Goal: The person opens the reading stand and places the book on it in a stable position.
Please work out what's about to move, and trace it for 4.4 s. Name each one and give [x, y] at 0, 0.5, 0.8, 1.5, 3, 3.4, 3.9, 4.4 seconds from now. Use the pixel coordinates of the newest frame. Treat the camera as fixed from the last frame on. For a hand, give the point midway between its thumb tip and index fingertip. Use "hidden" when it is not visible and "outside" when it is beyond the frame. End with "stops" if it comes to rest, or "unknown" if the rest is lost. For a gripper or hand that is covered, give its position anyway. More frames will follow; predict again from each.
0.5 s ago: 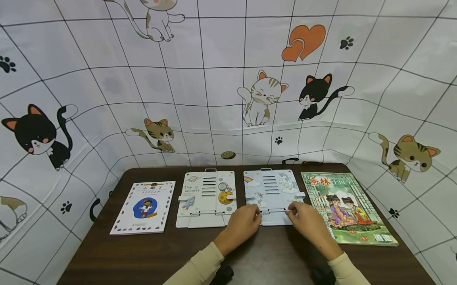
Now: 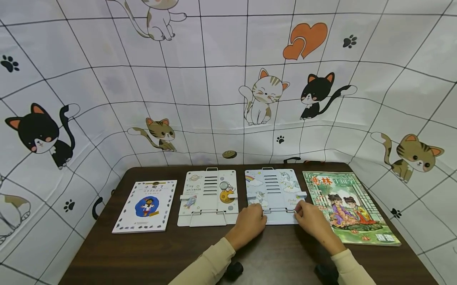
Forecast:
left hand: [259, 216] [257, 216] [258, 215] [260, 216] [250, 190] [245, 186] [245, 186] [244, 179]
right hand: [292, 213] [292, 215] [293, 216] [293, 216] [298, 187] [296, 183] [295, 184] [298, 179]

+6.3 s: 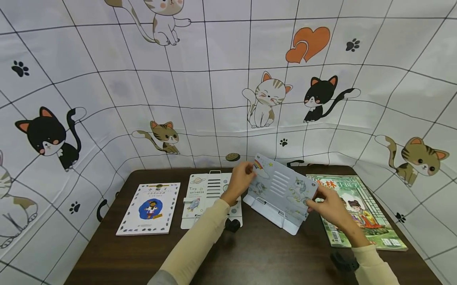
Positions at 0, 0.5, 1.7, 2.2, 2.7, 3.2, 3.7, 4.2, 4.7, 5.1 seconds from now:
light blue unicorn reading stand: [279, 192] [269, 194] [259, 194] [260, 194] [263, 193] [271, 191] [275, 187] stops
left hand: [253, 170] [253, 164] [252, 170] [261, 192] [262, 197] [261, 194] [249, 178] [249, 172] stops
right hand: [302, 197] [279, 207] [257, 209] [261, 199] [259, 150] [272, 151] [297, 158] [307, 165] [280, 229] [281, 245]

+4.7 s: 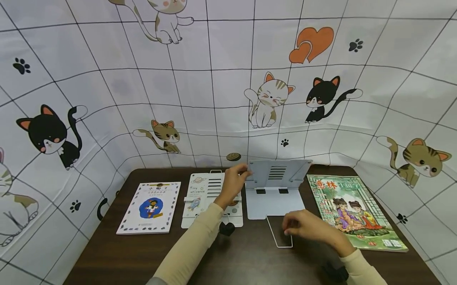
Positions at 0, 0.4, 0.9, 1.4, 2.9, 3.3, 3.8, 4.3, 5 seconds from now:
left hand: [249, 171] [250, 172] [250, 172] [249, 171] [250, 180] [250, 181] [250, 180] [249, 178] [260, 189]
right hand: [281, 229] [282, 245] [285, 237] [282, 202] [281, 203] [281, 203] [284, 199] [313, 172] [308, 160]

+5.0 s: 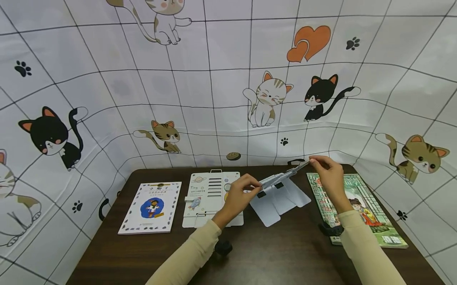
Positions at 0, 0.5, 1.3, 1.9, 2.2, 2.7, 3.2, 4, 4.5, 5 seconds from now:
light blue unicorn reading stand: [278, 190] [282, 189] [281, 196] [277, 196] [278, 197] [278, 195] [280, 188] [274, 177] stops
left hand: [259, 187] [285, 205] [274, 181] [263, 167] [265, 165] [267, 166] [255, 165] [245, 170] [245, 169] [252, 169]
right hand: [307, 158] [290, 150] [291, 163] [293, 209] [287, 215] [290, 214] [306, 195] [299, 166] [298, 165] [318, 174]

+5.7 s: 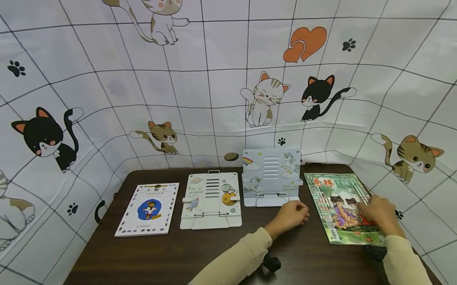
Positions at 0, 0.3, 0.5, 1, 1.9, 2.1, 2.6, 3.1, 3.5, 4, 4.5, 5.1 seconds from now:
green illustrated magazine: [345, 207] [341, 206] [340, 206] [339, 205] [338, 189] [331, 184] [306, 161] [288, 145] [279, 141] [277, 145] [275, 152] [274, 161]
left hand: [304, 209] [308, 213] [306, 211] [303, 210] [302, 191] [295, 182] [273, 164] [256, 152] [249, 151] [246, 152] [246, 160] [246, 165]
right hand: [361, 204] [357, 209] [355, 211] [360, 198] [364, 182] [354, 177] [330, 158] [313, 148] [303, 145] [298, 149] [297, 152] [295, 161]

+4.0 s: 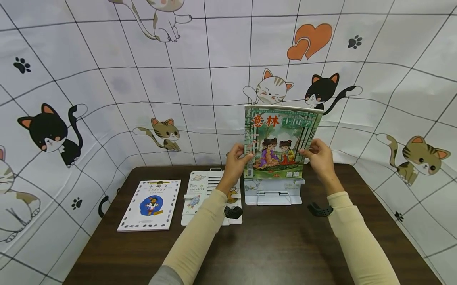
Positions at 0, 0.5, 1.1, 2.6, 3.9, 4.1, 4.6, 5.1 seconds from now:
green illustrated magazine: [278, 144] [277, 151] [275, 160] stops
left hand: [248, 151] [247, 159] [247, 164] [230, 169] [194, 219] [193, 222] stops
right hand: [301, 149] [300, 152] [297, 161] [297, 167] [228, 219] stops

